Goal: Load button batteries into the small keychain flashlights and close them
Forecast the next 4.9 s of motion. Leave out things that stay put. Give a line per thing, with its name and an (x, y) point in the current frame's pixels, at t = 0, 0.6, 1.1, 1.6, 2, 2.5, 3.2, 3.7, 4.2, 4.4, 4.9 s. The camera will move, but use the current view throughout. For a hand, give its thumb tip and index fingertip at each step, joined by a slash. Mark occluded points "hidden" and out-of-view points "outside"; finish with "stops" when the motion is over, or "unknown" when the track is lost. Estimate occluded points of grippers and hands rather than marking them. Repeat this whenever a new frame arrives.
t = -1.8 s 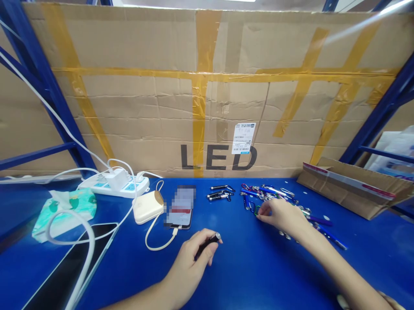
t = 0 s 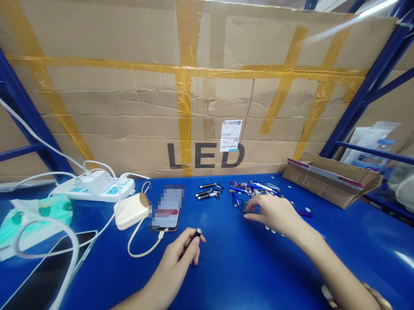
silver button battery: hidden (248, 222) (215, 233) (194, 222) (194, 222) (199, 231) (201, 236) (193, 235) (197, 236) (197, 239) hidden
left hand: (201, 233)/(206, 243) (200, 234)/(205, 244) (201, 238)/(207, 247) (201, 236)/(205, 248) (201, 236)/(206, 249) (201, 237)/(205, 251) (202, 238)/(204, 253) stops
right hand: (246, 214)/(247, 213) (257, 222)/(247, 219) (221, 233)/(217, 230) (216, 225)/(210, 212) (207, 229)/(200, 214) (206, 231)/(202, 226) (208, 235)/(206, 234) (207, 233)/(201, 232) (209, 234)/(205, 233) (209, 237)/(204, 236) (207, 244)/(201, 240)

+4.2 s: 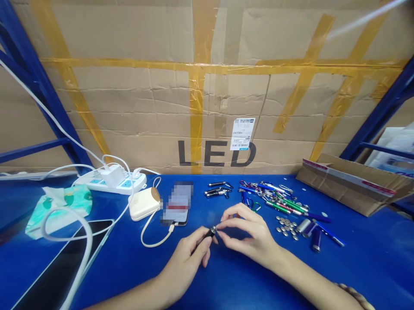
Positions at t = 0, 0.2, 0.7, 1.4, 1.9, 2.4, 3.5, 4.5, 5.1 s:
black keychain flashlight body: (209, 235) (208, 237) (207, 237) (206, 234) (202, 238) (204, 238) (209, 251) (211, 252) (213, 252)
small flashlight end cap: hidden hidden hidden hidden (241, 198) (241, 205) (223, 249) stops
left hand: (213, 235)/(214, 249) (214, 235)/(214, 250) (214, 236)/(214, 250) (213, 232)/(217, 241) (212, 237)/(215, 241) (215, 238)/(219, 239) (214, 250)/(221, 254) (213, 250)/(220, 257) (212, 253)/(226, 247)
right hand: (221, 231)/(217, 229) (221, 234)/(215, 232) (218, 240)/(212, 235) (237, 200)/(235, 188) (242, 198)/(239, 195) (240, 205)/(240, 206) (223, 247)/(225, 257) (220, 251)/(224, 268) (221, 246)/(227, 274)

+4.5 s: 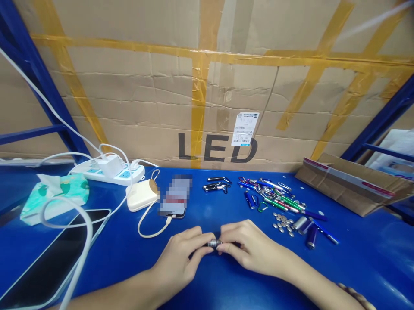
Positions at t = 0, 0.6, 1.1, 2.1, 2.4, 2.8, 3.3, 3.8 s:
black keychain flashlight body: (208, 245) (210, 244) (202, 233) (211, 245) (208, 241) (202, 235) (202, 238) (203, 240)
small flashlight end cap: (218, 244) (218, 242) (213, 227) (217, 243) (216, 237) (215, 229) (214, 230) (216, 233)
left hand: (209, 243)/(217, 250) (209, 246)/(223, 240) (207, 233)/(216, 229) (206, 245)/(207, 259) (206, 242)/(205, 249) (208, 235)/(208, 236) (210, 236)/(211, 236) (213, 239)/(214, 239)
right hand: (217, 244)/(220, 260) (219, 240)/(223, 266) (219, 233)/(212, 225) (214, 241)/(221, 250) (214, 237)/(218, 241) (216, 237)/(212, 226) (251, 190)/(244, 189) (279, 186)/(269, 184)

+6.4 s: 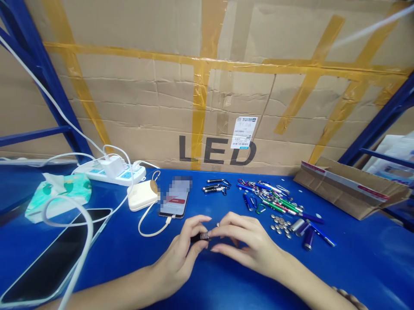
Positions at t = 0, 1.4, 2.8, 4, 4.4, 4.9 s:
black keychain flashlight body: (199, 238) (199, 230) (200, 233) (199, 229) (203, 231) (206, 233)
small flashlight end cap: (218, 225) (217, 224) (211, 231) (223, 217) (214, 228) (214, 231)
left hand: (202, 238)/(210, 220) (202, 231)/(211, 223) (203, 233)/(210, 219) (205, 230)/(211, 224) (205, 231)/(218, 222) (206, 233)/(221, 225)
right hand: (216, 249)/(208, 236) (217, 226)/(216, 224) (216, 234)/(209, 236) (219, 222)/(219, 217) (219, 228)/(209, 226) (217, 229)/(212, 229)

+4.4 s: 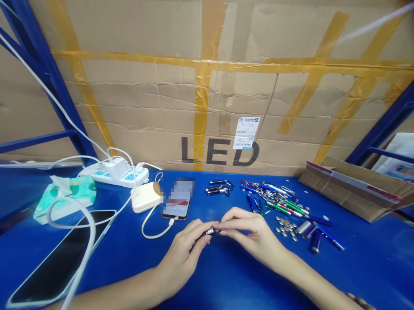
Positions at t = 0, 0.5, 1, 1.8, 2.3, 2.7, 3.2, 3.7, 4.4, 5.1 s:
black keychain flashlight body: (206, 233) (209, 236) (208, 236) (215, 250) (214, 243) (208, 236) (199, 229) (198, 229) (201, 225) (202, 225)
small flashlight end cap: (217, 231) (217, 233) (218, 234) (220, 250) (220, 242) (218, 234) (210, 220) stops
left hand: (208, 234)/(221, 224) (209, 235)/(224, 227) (209, 237)/(219, 233) (204, 250)/(226, 232) (207, 245)/(228, 234) (210, 239)/(222, 232) (208, 225)/(210, 220) stops
right hand: (222, 230)/(212, 229) (220, 231)/(216, 231) (222, 232)/(218, 232) (221, 248)/(219, 265) (217, 242)/(217, 258) (216, 237)/(220, 248) (269, 201)/(276, 184) (277, 200)/(279, 190) (287, 192)/(286, 192) (303, 190)/(297, 188)

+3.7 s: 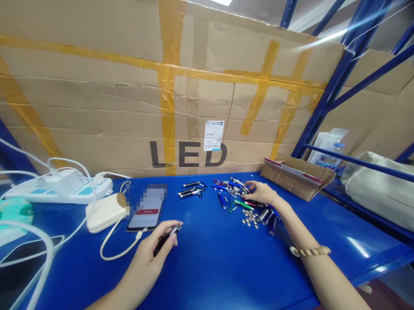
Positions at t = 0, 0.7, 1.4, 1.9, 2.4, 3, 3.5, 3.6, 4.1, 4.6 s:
black keychain flashlight body: (166, 238) (168, 233) (169, 233) (171, 231) (171, 232) (170, 232) (170, 234) (169, 241) stops
right hand: (242, 195)/(244, 185) (249, 187)/(249, 187) (261, 183)/(257, 182) (255, 184)/(254, 183) (234, 194)/(232, 188) (249, 183)/(250, 184) (203, 204)/(199, 192) (202, 204)/(202, 200) (215, 197)/(210, 197) (266, 184)/(265, 180)

